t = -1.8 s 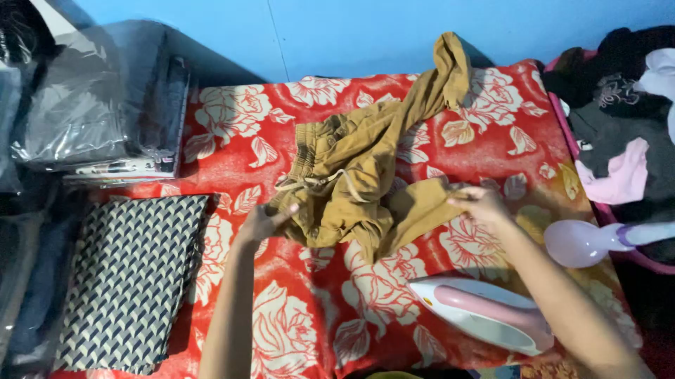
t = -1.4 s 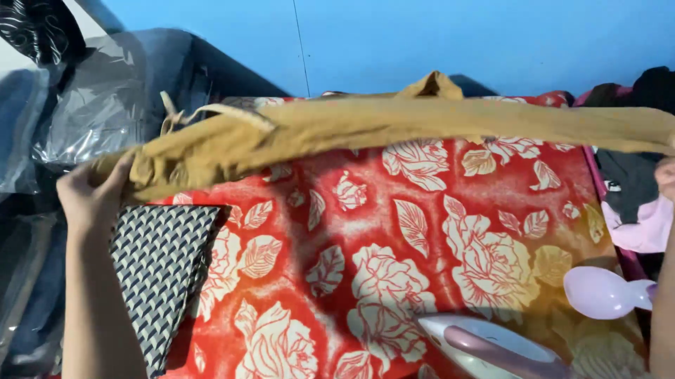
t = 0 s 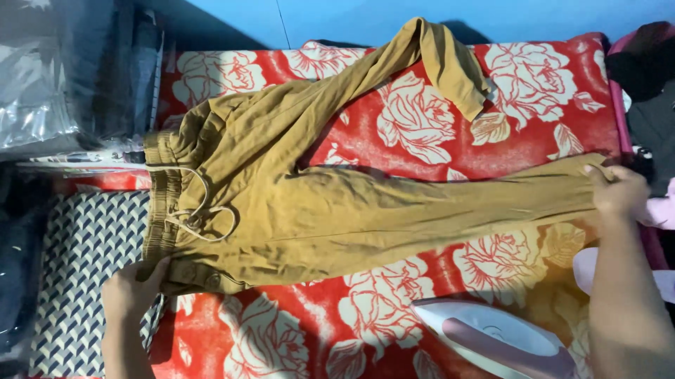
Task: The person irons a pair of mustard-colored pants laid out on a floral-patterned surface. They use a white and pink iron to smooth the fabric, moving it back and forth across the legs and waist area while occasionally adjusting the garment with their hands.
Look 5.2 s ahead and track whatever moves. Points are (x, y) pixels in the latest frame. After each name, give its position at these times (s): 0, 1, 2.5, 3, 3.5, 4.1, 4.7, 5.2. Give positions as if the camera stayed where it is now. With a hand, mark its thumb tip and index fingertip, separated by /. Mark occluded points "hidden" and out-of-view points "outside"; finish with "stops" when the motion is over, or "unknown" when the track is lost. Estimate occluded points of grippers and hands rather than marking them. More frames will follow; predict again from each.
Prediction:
mustard-colored pants: (311, 200) (315, 189) (296, 182) stops
lilac spray bottle: (601, 274) (601, 274) (601, 274) (618, 253) outside outside (647, 335) (645, 286)
left hand: (169, 263)/(156, 272) (303, 165)/(277, 157) (360, 233)/(344, 197) (288, 274)/(255, 252) (232, 282)/(213, 276) (234, 284)/(212, 279) (255, 280)/(224, 276) (267, 271)/(273, 247)
right hand: (582, 166)/(596, 173) (609, 157)/(608, 174) (556, 277)/(573, 281) (671, 214)/(665, 211) (292, 317)/(305, 310) (449, 328)/(473, 292) outside outside

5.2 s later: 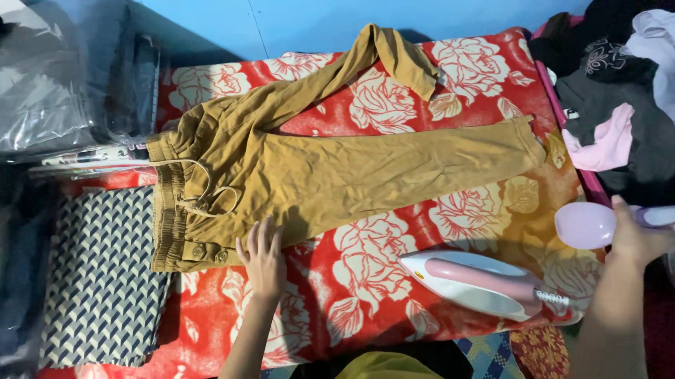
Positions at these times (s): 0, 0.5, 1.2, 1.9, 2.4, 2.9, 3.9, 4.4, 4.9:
mustard-colored pants: (293, 163) (299, 163) (281, 176) (272, 186) (293, 196) (276, 191) stops
white and pink iron: (475, 282) (475, 282) (475, 282) (475, 282) (475, 282) (475, 282) (464, 243) (462, 193) (449, 192)
left hand: (275, 251)/(279, 228) (279, 240)/(285, 230) (214, 246)/(220, 244) (307, 247)/(305, 222) (288, 193)/(274, 196) (346, 223)/(336, 195) (334, 219)/(323, 202) (330, 225)/(307, 197) (331, 225)/(306, 197)
right hand: (621, 196)/(659, 219) (372, 176)/(369, 164) (429, 151)/(447, 150) (470, 173)/(482, 179) (469, 168)/(476, 176) (468, 183)/(482, 194) (447, 244)/(475, 236) (436, 193)/(463, 181) (421, 188)/(448, 176)

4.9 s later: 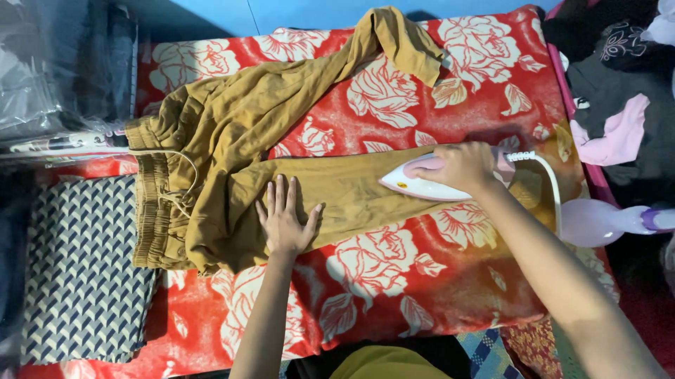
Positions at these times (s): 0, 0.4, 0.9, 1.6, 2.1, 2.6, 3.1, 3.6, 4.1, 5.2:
mustard-colored pants: (264, 172) (264, 172) (264, 172) (264, 172) (264, 172) (247, 171) (267, 176) (242, 175) stops
white and pink iron: (445, 175) (411, 175) (387, 165) (392, 174) (373, 162) (387, 158) (369, 159) (349, 171) (330, 177) (356, 172)
left hand: (321, 208)/(294, 179) (319, 208)/(293, 179) (316, 207)/(286, 181) (310, 202)/(283, 181) (297, 189)/(284, 177) (314, 179)/(308, 164) (280, 170)/(261, 159) (273, 209)/(260, 185) (265, 209)/(253, 187) (274, 212)/(258, 188)
right hand: (415, 170)/(443, 158) (382, 173)/(409, 160) (356, 166)/(384, 149) (364, 179)/(380, 158) (346, 166)/(371, 148) (360, 166)/(390, 149) (342, 169)/(370, 153) (324, 189)/(345, 168) (302, 190)/(327, 170) (331, 186)/(354, 166)

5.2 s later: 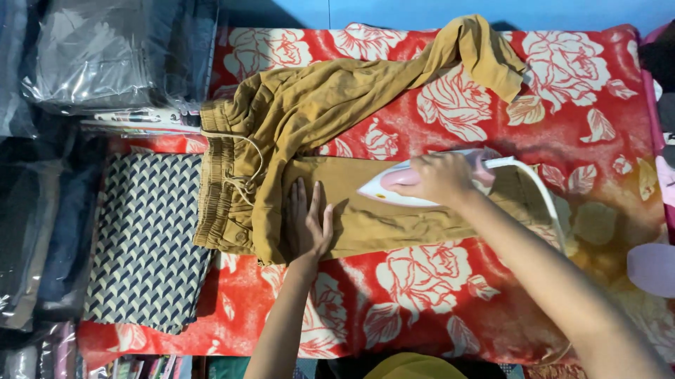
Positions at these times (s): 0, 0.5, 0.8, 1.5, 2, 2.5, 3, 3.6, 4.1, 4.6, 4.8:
white and pink iron: (425, 179) (438, 177) (393, 179) (469, 175) (439, 182) (402, 182) (372, 180) (456, 179) (456, 175) (406, 181) (393, 177)
left hand: (330, 207)/(317, 181) (329, 207)/(312, 183) (327, 206)/(307, 182) (329, 205)/(314, 181) (328, 205)/(313, 181) (328, 206)/(310, 181) (327, 204)/(301, 177) (328, 205)/(319, 181) (326, 205)/(317, 181) (327, 203)/(315, 180) (326, 204)/(312, 180)
right hand: (392, 189)/(419, 172) (404, 179)/(433, 169) (354, 174)/(385, 169) (438, 176)/(469, 166) (405, 185)/(434, 173) (359, 189)/(391, 176) (330, 177)/(359, 167) (420, 186)/(449, 173) (420, 168)/(452, 164) (367, 182)/(395, 172) (355, 176)/(383, 166)

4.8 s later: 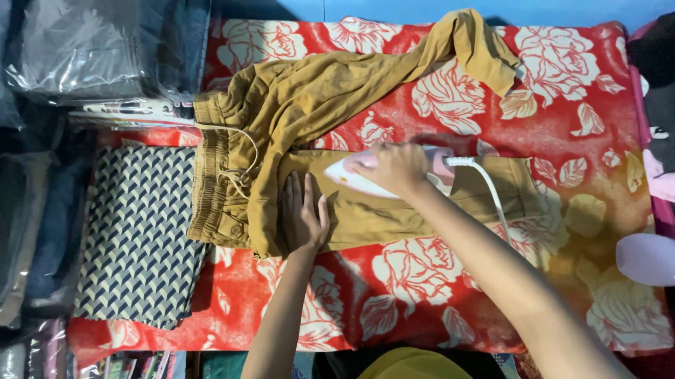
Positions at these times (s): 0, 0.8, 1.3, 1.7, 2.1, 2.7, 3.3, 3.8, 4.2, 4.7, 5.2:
mustard-colored pants: (301, 160) (301, 160) (301, 160) (301, 160) (301, 160) (318, 166) (327, 174) (339, 182) (351, 179) (344, 165) (334, 166)
white and pink iron: (390, 171) (446, 168) (387, 175) (476, 158) (532, 235) (529, 280) stops
left hand: (323, 197)/(309, 173) (323, 198)/(306, 175) (321, 199)/(301, 172) (321, 196)/(303, 172) (316, 193)/(301, 173) (302, 160)/(298, 164) (298, 164)/(300, 165) (332, 165)/(324, 165) (351, 172)/(346, 171) (336, 144)/(333, 145) (413, 157)/(412, 153)
right hand: (352, 169)/(380, 159) (412, 174)/(440, 162) (349, 176)/(377, 165) (443, 143)/(471, 140) (502, 229)/(536, 230) (518, 174)/(526, 167) (581, 171)/(589, 171) (555, 185)/(562, 185) (556, 177)/(560, 177) (531, 142)/(540, 143) (538, 150)/(547, 150)

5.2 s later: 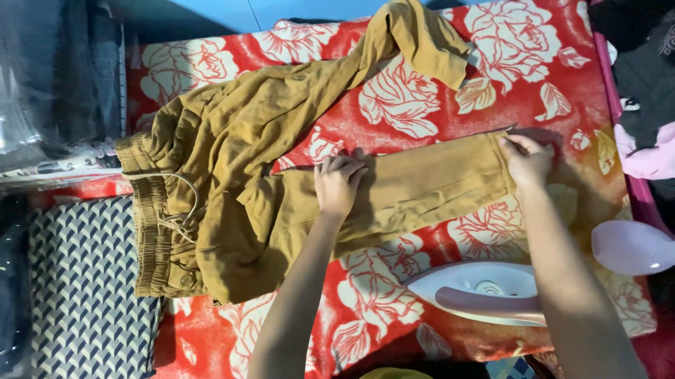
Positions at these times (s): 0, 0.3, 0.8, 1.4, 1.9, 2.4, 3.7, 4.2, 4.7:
mustard-colored pants: (285, 189) (286, 189) (283, 200) (255, 202) (302, 191) (279, 190) (275, 209) (283, 211) (272, 211)
left hand: (365, 170)/(363, 165) (364, 168)/(362, 163) (359, 177)/(359, 176) (323, 207)/(308, 205) (306, 174)/(291, 174) (311, 283)/(311, 239) (374, 187)/(368, 183) (400, 218)/(401, 187) (326, 180)/(320, 178)
right hand: (500, 136)/(509, 135) (496, 140)/(504, 137) (525, 136)/(531, 132) (615, 140)/(606, 142) (522, 128)/(522, 132) (515, 139)/(529, 155) (445, 174)/(451, 170) (437, 213)/(431, 181) (492, 149)/(502, 152)

